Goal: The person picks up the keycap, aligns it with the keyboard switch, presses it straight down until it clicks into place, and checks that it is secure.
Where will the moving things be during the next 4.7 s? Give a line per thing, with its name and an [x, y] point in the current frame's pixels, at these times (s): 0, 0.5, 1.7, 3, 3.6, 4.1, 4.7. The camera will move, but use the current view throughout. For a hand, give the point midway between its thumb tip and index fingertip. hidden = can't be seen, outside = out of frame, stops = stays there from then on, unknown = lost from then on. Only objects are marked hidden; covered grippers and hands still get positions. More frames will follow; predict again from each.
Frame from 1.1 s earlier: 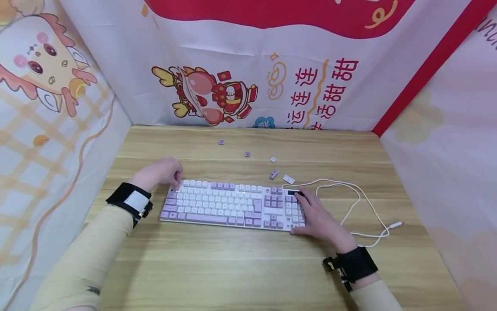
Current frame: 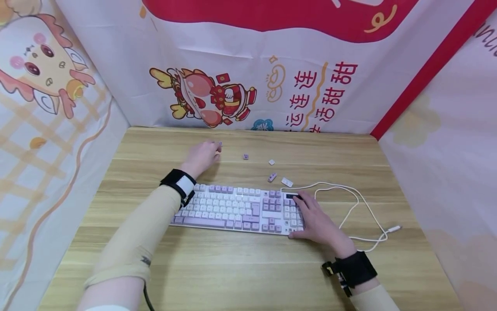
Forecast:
small purple keycap: [220, 144] hidden [229, 152] [221, 158] [195, 163] [186, 172] [174, 181]
left hand: [216, 154] [216, 147] [228, 152] [221, 160] [197, 164] [186, 173] [172, 180]

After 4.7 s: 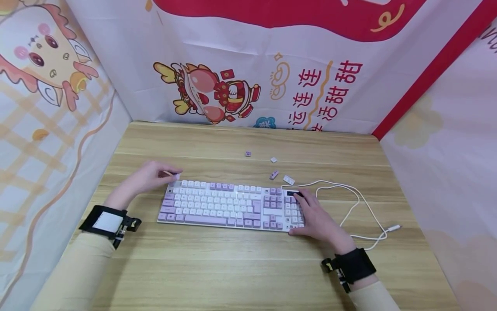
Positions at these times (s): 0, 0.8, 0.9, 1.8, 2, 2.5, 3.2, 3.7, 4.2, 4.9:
left hand: [175, 176] [167, 188] [168, 188] [169, 190] [168, 190] [168, 189] stops

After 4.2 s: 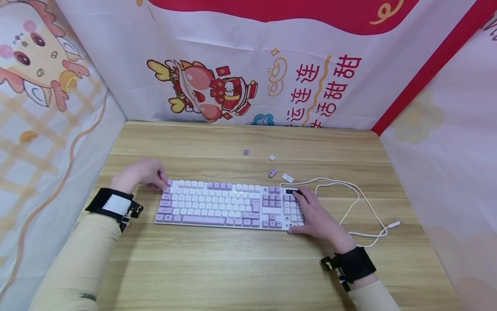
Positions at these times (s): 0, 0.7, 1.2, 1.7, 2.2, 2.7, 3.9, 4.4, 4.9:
small purple keycap: [245, 152] [245, 152] [245, 152] [245, 152] [245, 152] [246, 152] [251, 169] [255, 175] [259, 173]
left hand: [163, 188] [162, 187] [184, 183] [215, 186] [238, 173] [243, 157] [249, 170] [254, 174] [259, 174]

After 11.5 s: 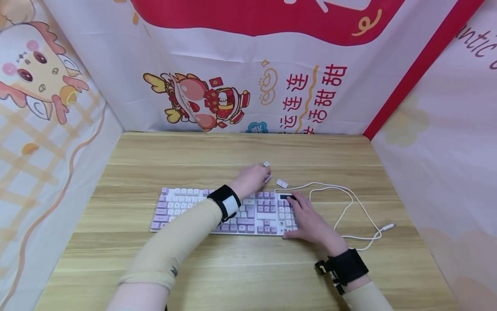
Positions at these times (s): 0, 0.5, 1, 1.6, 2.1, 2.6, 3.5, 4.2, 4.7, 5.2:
long purple keycap: [267, 179] [266, 179] [264, 179] [261, 178] [259, 179] [256, 183] [268, 203] [276, 207] [294, 219] [301, 227]
left hand: [265, 178] [266, 176] [264, 179] [259, 179] [257, 180] [254, 184] [266, 203] [273, 208] [291, 219] [299, 226]
right hand: [282, 216] [281, 215] [281, 216] [281, 215] [281, 215] [282, 215] [290, 216] [289, 215] [296, 217] [298, 216]

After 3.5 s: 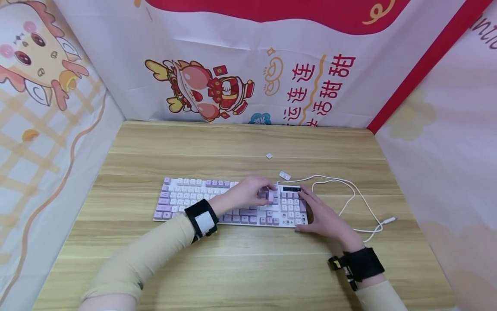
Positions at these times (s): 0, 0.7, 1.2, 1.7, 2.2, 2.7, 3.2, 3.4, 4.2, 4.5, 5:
long purple keycap: [271, 196] [280, 200] [297, 212] [304, 220] stops
left hand: [269, 196] [276, 200] [294, 213] [302, 219] [301, 221] [302, 221] [300, 221] [299, 222] [297, 224] [297, 223] [289, 191]

